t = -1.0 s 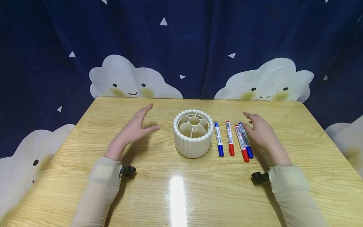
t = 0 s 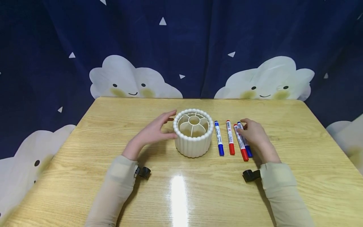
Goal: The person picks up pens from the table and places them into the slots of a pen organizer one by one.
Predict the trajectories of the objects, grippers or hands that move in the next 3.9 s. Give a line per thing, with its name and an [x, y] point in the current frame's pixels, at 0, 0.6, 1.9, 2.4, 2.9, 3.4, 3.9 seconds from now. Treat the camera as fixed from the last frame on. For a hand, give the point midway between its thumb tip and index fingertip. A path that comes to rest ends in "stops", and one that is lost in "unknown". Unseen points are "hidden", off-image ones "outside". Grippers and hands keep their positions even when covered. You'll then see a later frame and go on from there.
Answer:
blue marker pen: [245, 140] [244, 139] [235, 119] [227, 108] [222, 98] [215, 90] [202, 94]
right hand: [240, 125] [239, 124] [238, 100] [232, 90] [231, 81] [224, 73] [209, 78]

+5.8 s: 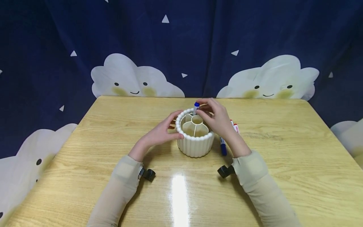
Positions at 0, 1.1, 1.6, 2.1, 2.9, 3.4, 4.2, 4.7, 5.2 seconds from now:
red marker pen: [237, 129] [237, 129] [239, 143] [241, 142] [239, 130] [237, 120] [233, 97] [220, 97] [214, 107]
right hand: [198, 106] [230, 113] [235, 127] [237, 127] [235, 113] [236, 103] [242, 81] [230, 83] [220, 94]

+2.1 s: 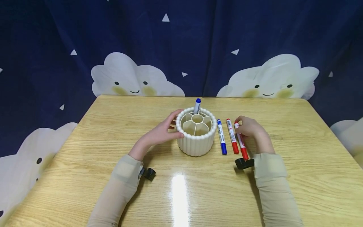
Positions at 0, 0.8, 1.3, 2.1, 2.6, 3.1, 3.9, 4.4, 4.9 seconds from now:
red marker pen: [241, 141] [240, 129] [237, 119] [233, 95] [220, 96] [214, 106] [209, 113] stops
right hand: [237, 126] [235, 112] [237, 102] [243, 80] [230, 82] [221, 93] [212, 106] [212, 106] [228, 107]

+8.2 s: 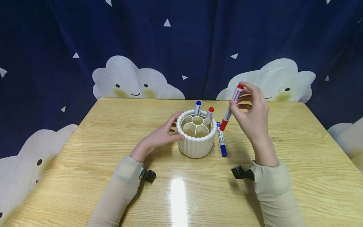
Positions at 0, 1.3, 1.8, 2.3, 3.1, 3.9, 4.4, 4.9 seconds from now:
red marker pen: [232, 107] [210, 121] stops
blue marker pen: [222, 139] [222, 139] [222, 139] [222, 139] [224, 140] [228, 133] [232, 124] [234, 115]
right hand: [237, 92] [212, 113] [215, 114] [224, 113] [223, 127] [227, 118] [232, 110] [238, 101]

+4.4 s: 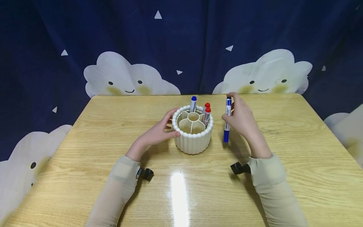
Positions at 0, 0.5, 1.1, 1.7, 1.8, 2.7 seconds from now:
blue marker pen: [227, 119] [229, 111] [224, 107] [203, 117] [201, 121] [194, 126]
right hand: [228, 105] [233, 96] [232, 92] [209, 105] [205, 108] [192, 124]

